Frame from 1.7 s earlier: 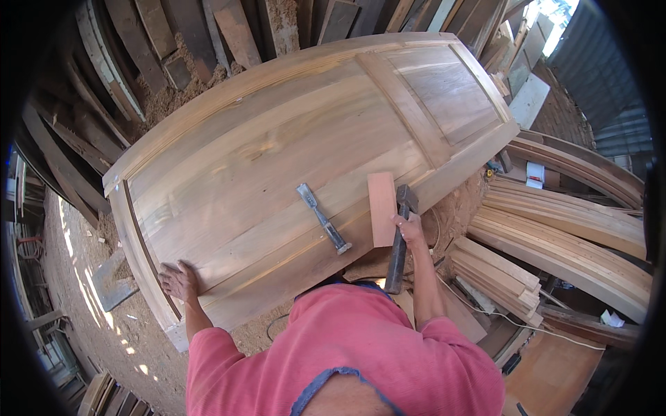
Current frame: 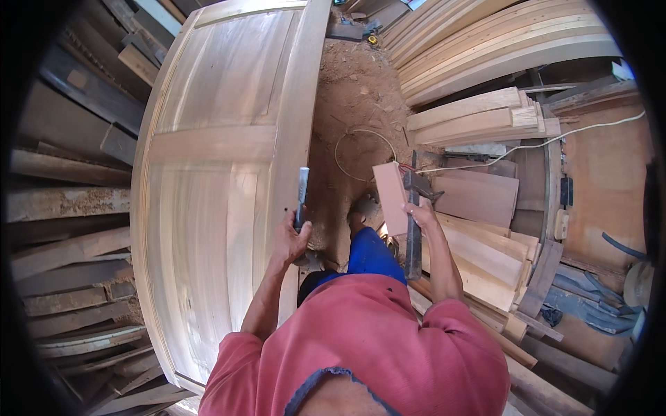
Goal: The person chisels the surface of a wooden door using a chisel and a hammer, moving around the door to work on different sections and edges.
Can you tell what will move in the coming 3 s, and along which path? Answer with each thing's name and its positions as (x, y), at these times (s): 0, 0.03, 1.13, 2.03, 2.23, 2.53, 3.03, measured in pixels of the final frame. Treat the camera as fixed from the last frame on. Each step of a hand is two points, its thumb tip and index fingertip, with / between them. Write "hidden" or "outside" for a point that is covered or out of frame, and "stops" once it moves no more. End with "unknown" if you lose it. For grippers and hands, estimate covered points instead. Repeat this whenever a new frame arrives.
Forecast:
metal chisel with dark handle: (302, 199) (308, 197) (347, 93) (336, 49) (338, 46) (363, 40) (368, 48)
dark heavy hammer: (413, 222) (421, 217) (457, 85) (410, 33) outside outside outside
pinkish wooden block: (391, 198) (398, 197) (423, 107) (382, 67) (378, 56) hidden hidden
left hand: (306, 227)/(299, 214) (312, 223)/(305, 210) (354, 102)/(350, 95) (339, 46)/(333, 43) (341, 43)/(335, 41) (363, 36)/(357, 35) (362, 44)/(358, 42)
right hand: (401, 208)/(401, 204) (407, 206)/(408, 203) (436, 113)/(443, 114) (403, 85)/(409, 88) (398, 57)/(404, 58) (374, 19)/(372, 23) (414, 25)/(410, 29)

